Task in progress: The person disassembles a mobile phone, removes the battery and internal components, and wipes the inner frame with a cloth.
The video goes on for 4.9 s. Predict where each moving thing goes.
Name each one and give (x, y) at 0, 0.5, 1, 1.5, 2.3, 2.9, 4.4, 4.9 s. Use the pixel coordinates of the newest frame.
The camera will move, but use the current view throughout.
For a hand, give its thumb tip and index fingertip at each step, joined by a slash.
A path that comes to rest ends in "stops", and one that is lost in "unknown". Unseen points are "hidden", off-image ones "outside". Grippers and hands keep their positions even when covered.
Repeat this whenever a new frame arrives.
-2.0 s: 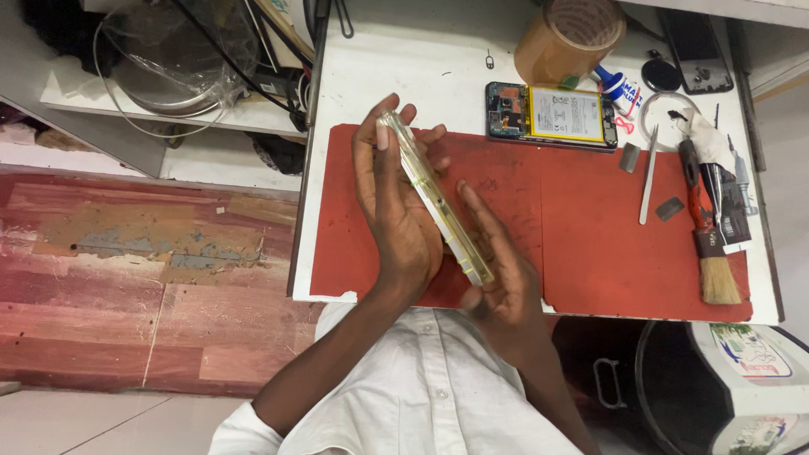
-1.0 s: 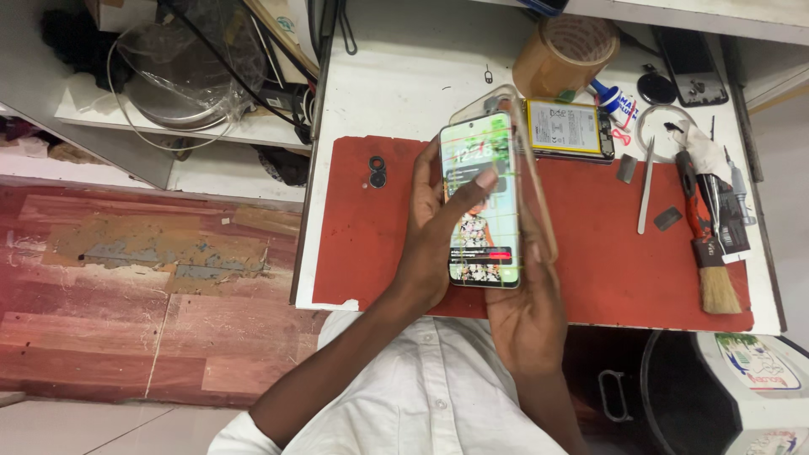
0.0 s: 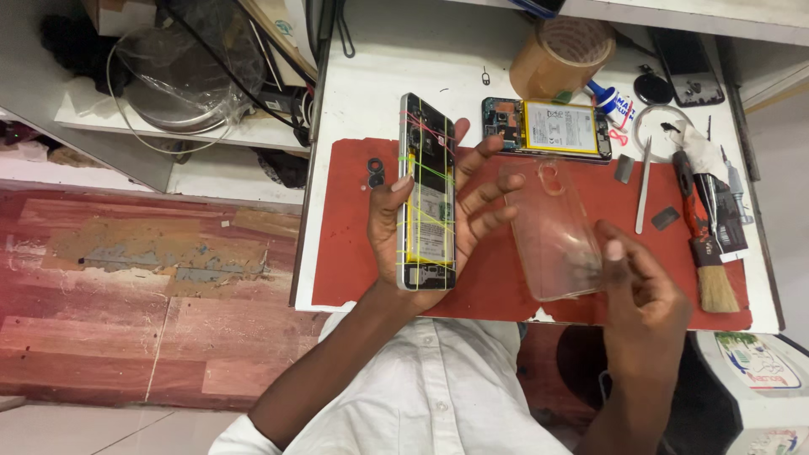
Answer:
smartphone wrapped in rubber bands: (427, 192) (479, 218) (509, 235) (510, 234) (504, 232) (514, 226) (507, 222) (492, 212)
clear phone case: (551, 227) (587, 218) stops
left hand: (403, 178)/(464, 128) (503, 247)/(478, 125) (533, 279)/(502, 148) (531, 278)/(495, 145) (533, 269)/(495, 146) (536, 273)/(485, 141) (540, 257)/(476, 135) (488, 195)/(435, 128)
right hand: (613, 247)/(602, 233) (605, 235)/(619, 204) (540, 246)/(553, 188) (538, 244)/(551, 191) (542, 244)/(544, 183) (552, 245)/(554, 188) (547, 234)/(545, 181) (502, 260)/(509, 195)

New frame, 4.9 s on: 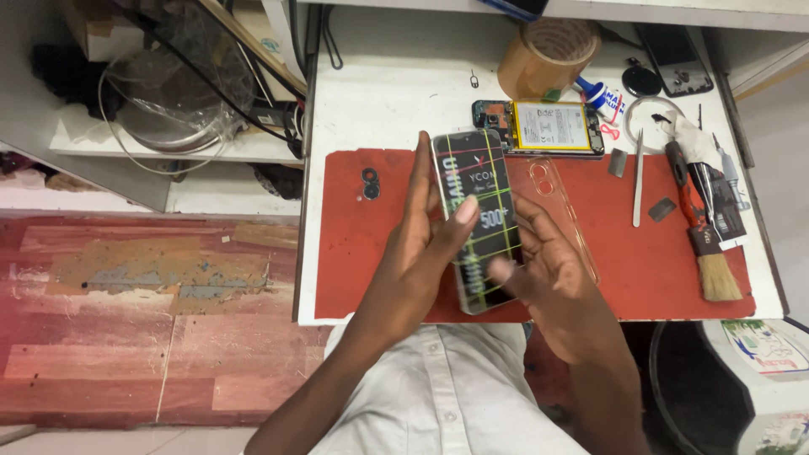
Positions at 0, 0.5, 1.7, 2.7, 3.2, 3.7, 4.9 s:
smartphone wrapped in rubber bands: (478, 219) (560, 79) (545, 167) (453, 186) (408, 94) (405, 108) (408, 114)
clear phone case: (556, 209) (556, 209) (556, 209) (556, 209) (556, 209) (556, 209) (557, 232)
left hand: (470, 204)/(416, 138) (431, 213)/(436, 175) (421, 212)/(437, 163) (411, 201)/(373, 136) (389, 191)/(386, 175) (386, 193)/(385, 177) (513, 310)/(532, 281)
right hand: (491, 265)/(496, 199) (531, 179)/(574, 72) (632, 202)/(482, 199) (462, 266)/(467, 139) (441, 149)/(406, 57) (438, 154)/(394, 73) (575, 166)/(560, 101)

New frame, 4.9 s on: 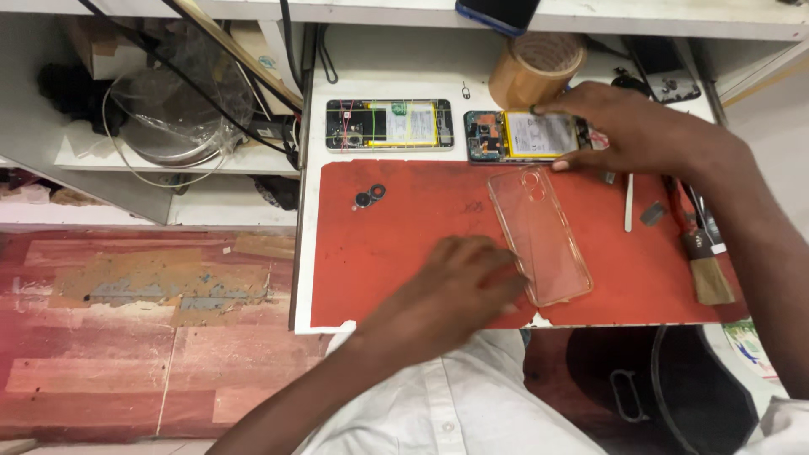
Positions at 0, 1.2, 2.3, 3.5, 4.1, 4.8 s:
clear phone case: (540, 236) (401, 161) (391, 152) stops
black and silver phone chassis: (521, 136) (521, 129) (472, 265) (415, 269) (456, 274) (465, 275)
yellow-edged phone battery: (541, 135) (541, 131) hidden (549, 226) stops
display panel with orange flex cable: (525, 159) (525, 159) (525, 159) (525, 159) (513, 134) (537, 134)
left hand: (499, 315)/(518, 286) (371, 234)/(389, 212) (499, 263)/(449, 166) (455, 252)/(400, 167) (458, 257)/(430, 183) (478, 269)/(460, 214)
right hand: (558, 171)/(543, 106) (553, 98)/(548, 83) (485, 253)/(467, 255) (558, 196)/(569, 185) (560, 123)/(570, 120) (605, 101)/(607, 110)

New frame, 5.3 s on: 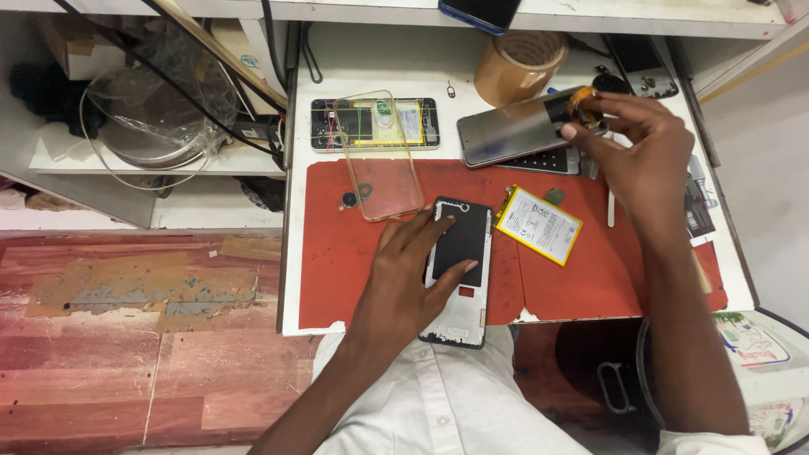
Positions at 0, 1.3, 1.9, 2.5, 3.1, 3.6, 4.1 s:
display panel with orange flex cable: (522, 129) (531, 140) (529, 136) (528, 142) (570, 104) (736, 107) (727, 177)
gray and black inner phone frame: (544, 161) (544, 161) (544, 161) (544, 161) (541, 143) (553, 146) (563, 150)
left hand: (467, 266)/(447, 219) (478, 180)/(470, 124) (479, 174)/(475, 107) (474, 173)/(477, 100) (476, 176)/(478, 105) (478, 166)/(495, 100) (492, 147)/(491, 95)
right hand: (568, 132)/(585, 101) (595, 124)/(604, 128) (575, 132)/(598, 123) (543, 140)/(554, 114) (605, 106)/(598, 105) (743, 127)/(734, 125) (737, 200)/(727, 203)

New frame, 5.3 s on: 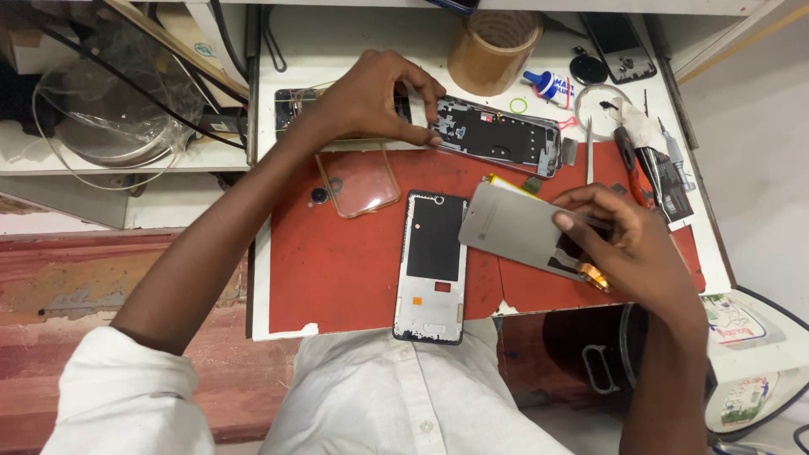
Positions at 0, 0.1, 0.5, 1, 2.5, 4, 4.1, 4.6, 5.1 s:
left hand: (431, 143)/(428, 118) (436, 151)/(432, 110) (438, 161)/(454, 88) (447, 171)/(467, 93) (445, 180)/(465, 96) (453, 154)/(459, 73) (454, 154)/(459, 72) (447, 161)/(453, 83) (447, 162)/(451, 105)
right hand: (560, 221)/(557, 210) (554, 220)/(552, 209) (560, 157)/(554, 141) (550, 114)/(506, 105) (511, 110)/(493, 97) (517, 146)/(514, 131) (513, 150)/(506, 135) (521, 123)/(522, 107) (510, 118)/(503, 105)

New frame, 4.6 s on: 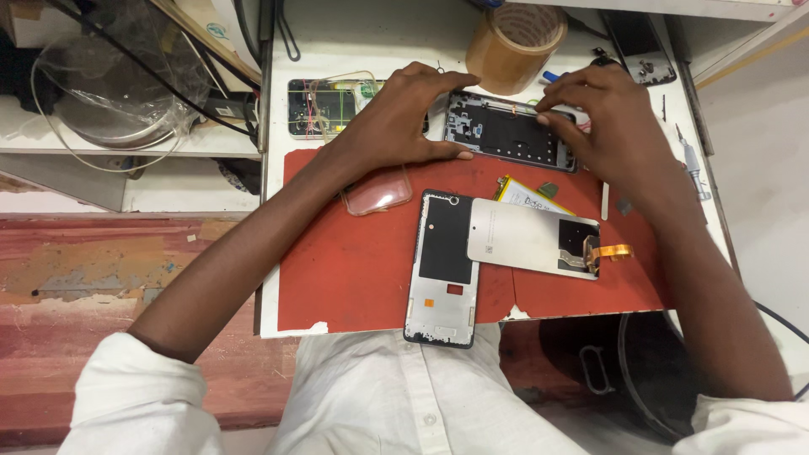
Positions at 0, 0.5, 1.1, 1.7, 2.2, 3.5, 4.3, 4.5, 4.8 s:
gray and black inner phone frame: (511, 131) (508, 129) (521, 124) (539, 135) (537, 136) (530, 139) stops
left hand: (464, 159)/(474, 77) (464, 160)/(470, 101) (468, 156)/(478, 94) (469, 163)/(489, 94) (468, 165)/(483, 94) (467, 168)/(484, 103) stops
right hand: (542, 122)/(544, 105) (531, 116)/(525, 102) (558, 94)/(554, 89) (556, 129)/(560, 118) (552, 132)/(554, 116) (554, 119)/(552, 127) (548, 127)/(550, 120) (549, 123)/(549, 122) (543, 121)/(545, 119)

